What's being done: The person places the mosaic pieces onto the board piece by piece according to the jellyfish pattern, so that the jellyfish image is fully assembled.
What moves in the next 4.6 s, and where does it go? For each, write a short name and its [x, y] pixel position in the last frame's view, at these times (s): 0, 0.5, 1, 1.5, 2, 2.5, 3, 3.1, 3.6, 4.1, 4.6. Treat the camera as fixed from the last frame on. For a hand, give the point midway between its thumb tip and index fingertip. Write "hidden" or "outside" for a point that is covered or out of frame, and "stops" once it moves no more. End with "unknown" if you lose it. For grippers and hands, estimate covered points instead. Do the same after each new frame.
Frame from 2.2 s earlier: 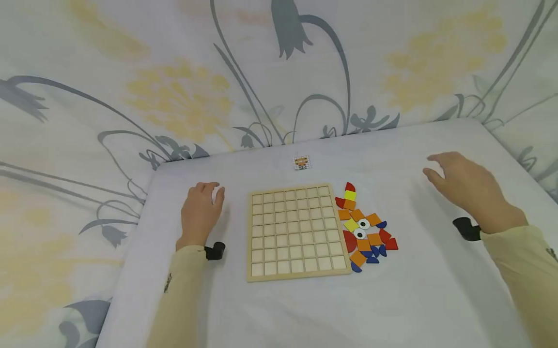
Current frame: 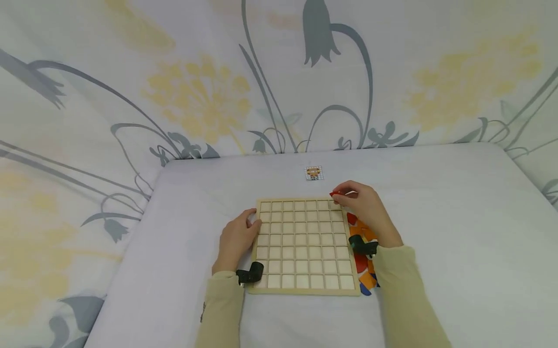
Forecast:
red quarter-circle tile: [335, 194] [303, 201] [286, 210] [277, 215] stops
right hand: [335, 195] [304, 199] [290, 207] [280, 210] [279, 214] [278, 211] [291, 209] [299, 208] [329, 208] [344, 206] [364, 213]

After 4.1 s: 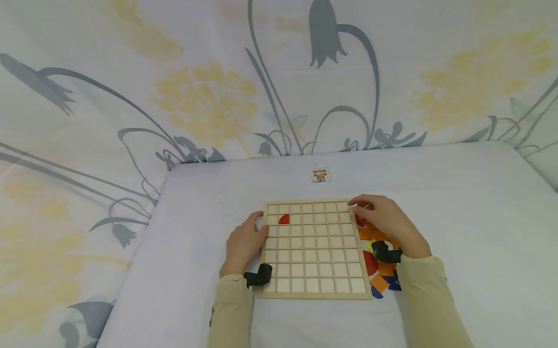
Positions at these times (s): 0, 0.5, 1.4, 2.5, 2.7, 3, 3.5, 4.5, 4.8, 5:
orange square tile: [373, 224] [373, 224] [372, 224] [352, 210] [341, 212] [326, 214] [306, 218] [297, 218] stops
right hand: [352, 207] [373, 215] [372, 224] [350, 214] [339, 213] [324, 208] [306, 211] [300, 214] [300, 213] [303, 211]

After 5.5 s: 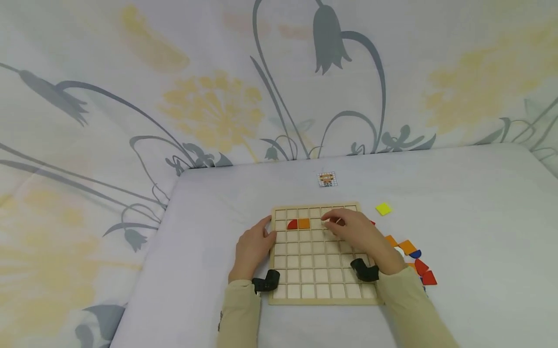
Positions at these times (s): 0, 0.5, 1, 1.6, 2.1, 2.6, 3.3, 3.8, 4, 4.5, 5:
orange square tile: [374, 241] [374, 241] [374, 239] [374, 239] [362, 234] [342, 239] [328, 232] [321, 224] [319, 221] stops
right hand: [325, 221] [358, 225] [371, 236] [371, 239] [357, 229] [338, 233] [326, 226] [322, 219] stops

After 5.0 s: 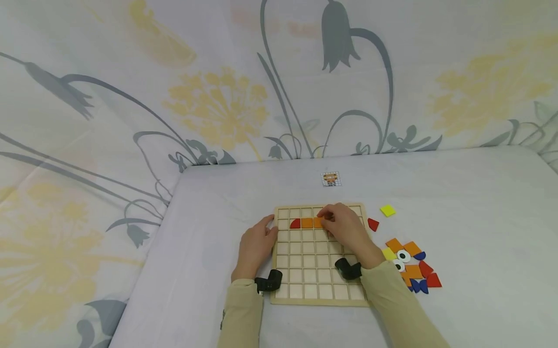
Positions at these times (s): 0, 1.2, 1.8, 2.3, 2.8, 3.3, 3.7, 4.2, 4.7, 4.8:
orange square tile: [394, 246] [394, 246] [394, 246] [394, 246] [395, 246] [390, 239] [387, 233] [371, 225] [346, 217] [343, 215]
right hand: [321, 219] [344, 213] [371, 226] [395, 240] [394, 244] [388, 236] [385, 230] [373, 225] [349, 217] [347, 215]

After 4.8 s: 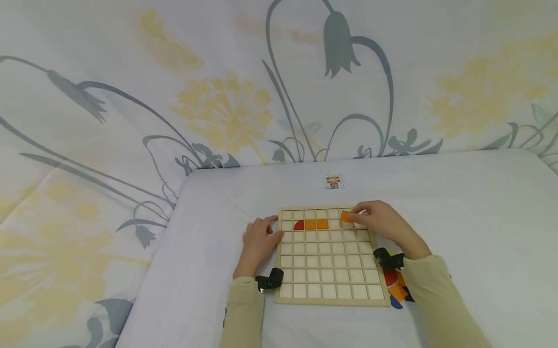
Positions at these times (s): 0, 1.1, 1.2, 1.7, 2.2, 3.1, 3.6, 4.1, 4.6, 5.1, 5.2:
orange square tile: [346, 217] [335, 223] stops
red quarter-circle tile: [375, 226] [375, 226] [375, 226] [375, 226] [375, 226] [375, 226] [374, 225] [368, 217] [357, 214] [348, 217] [348, 218]
right hand: [350, 217] [338, 221] [338, 222] [337, 218] [337, 222] [372, 219] [373, 225] [367, 217] [355, 216] [345, 218] [344, 219]

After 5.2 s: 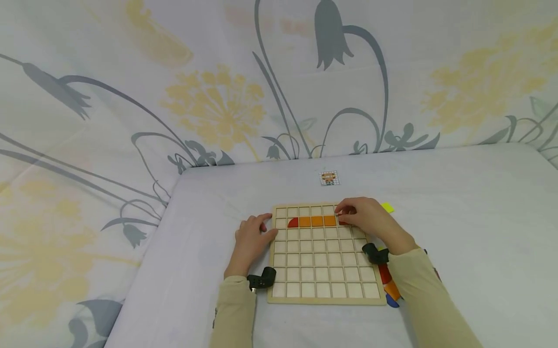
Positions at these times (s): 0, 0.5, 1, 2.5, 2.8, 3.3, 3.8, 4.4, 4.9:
yellow square tile: [388, 208] [388, 208] hidden [355, 208] [335, 212] [313, 221] [296, 229] [292, 234] [292, 234]
right hand: [339, 216] [341, 215] [353, 206] [356, 204] [336, 209] [315, 218] [299, 225] [298, 230] [298, 231]

